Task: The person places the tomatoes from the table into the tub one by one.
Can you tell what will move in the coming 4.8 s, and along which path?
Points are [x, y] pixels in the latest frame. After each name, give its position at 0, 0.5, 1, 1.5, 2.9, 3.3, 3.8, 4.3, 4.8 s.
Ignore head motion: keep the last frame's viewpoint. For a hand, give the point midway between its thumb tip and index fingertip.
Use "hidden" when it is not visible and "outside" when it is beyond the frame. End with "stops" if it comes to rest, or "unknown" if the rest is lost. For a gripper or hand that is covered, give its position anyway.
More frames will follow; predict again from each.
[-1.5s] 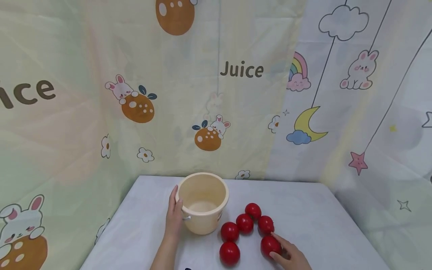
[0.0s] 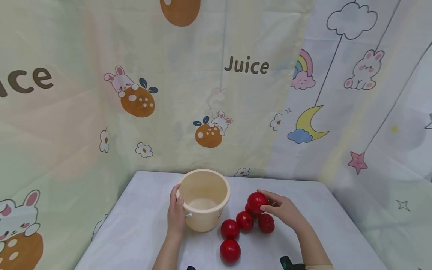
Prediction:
red tomato: [257, 202] [240, 188] [223, 187] [205, 190] [211, 206] stops
right hand: [262, 201] [244, 185] [224, 182] [205, 187] [197, 194] [202, 182] [230, 179] [256, 199] [268, 219]

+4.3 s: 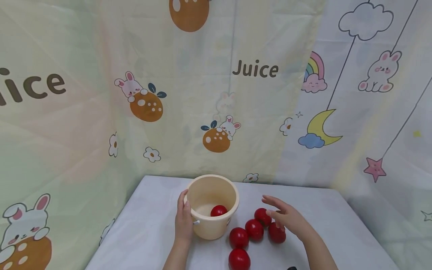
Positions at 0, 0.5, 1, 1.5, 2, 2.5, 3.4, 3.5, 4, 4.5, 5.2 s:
red tomato: [277, 233] [277, 233] [277, 231] [278, 232] [278, 229] [278, 216] [277, 189] [275, 187] [263, 182] [246, 187] [222, 189]
right hand: [266, 206] [278, 227] [280, 230] [280, 231] [281, 226] [282, 212] [283, 187] [282, 185] [268, 179] [248, 183] [221, 185]

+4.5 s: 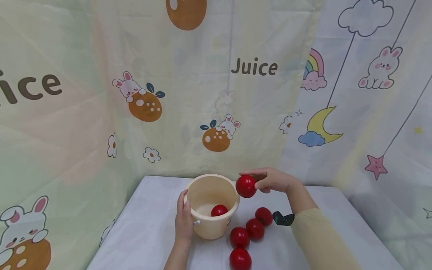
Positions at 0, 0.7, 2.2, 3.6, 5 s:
red tomato: [246, 186] [222, 189] [204, 205] [202, 210] [202, 210]
right hand: [248, 182] [221, 184] [201, 202] [216, 185] [268, 214]

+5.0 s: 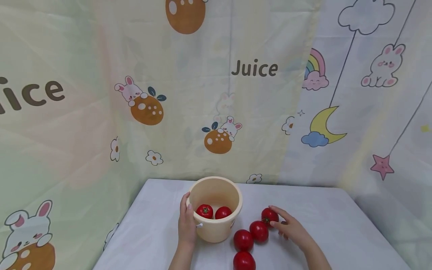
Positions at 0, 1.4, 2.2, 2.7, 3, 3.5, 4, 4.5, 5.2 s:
red tomato: [269, 217] [271, 217] [271, 208] [270, 195] [267, 186] [256, 176] [242, 176] [231, 184] [214, 196]
right hand: [271, 216] [276, 214] [277, 204] [276, 192] [273, 182] [261, 171] [246, 170] [234, 177] [213, 189]

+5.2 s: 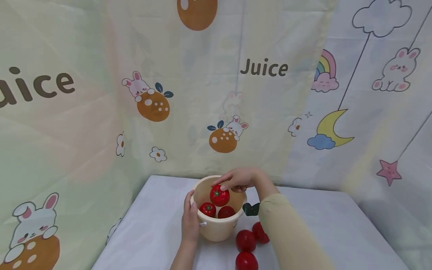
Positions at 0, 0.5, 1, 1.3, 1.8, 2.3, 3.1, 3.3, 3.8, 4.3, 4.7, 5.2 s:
red tomato: [219, 195] [211, 200] [209, 208] hidden hidden hidden hidden hidden hidden hidden hidden hidden
right hand: [218, 188] [210, 194] [208, 196] [208, 196] [216, 183] [244, 186] unknown

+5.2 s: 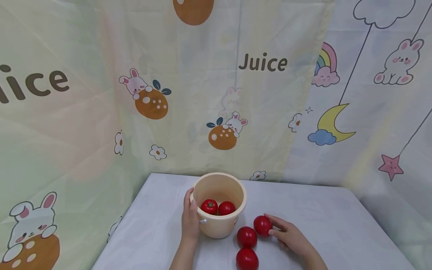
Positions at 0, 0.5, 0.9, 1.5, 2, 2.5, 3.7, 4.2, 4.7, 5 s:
red tomato: [263, 226] [262, 218] [263, 209] [264, 187] [261, 180] [251, 181] [217, 187] [210, 200] [207, 206] [207, 206]
right hand: [268, 225] [268, 217] [269, 207] [272, 186] [269, 178] [257, 177] [219, 182] [211, 190] stops

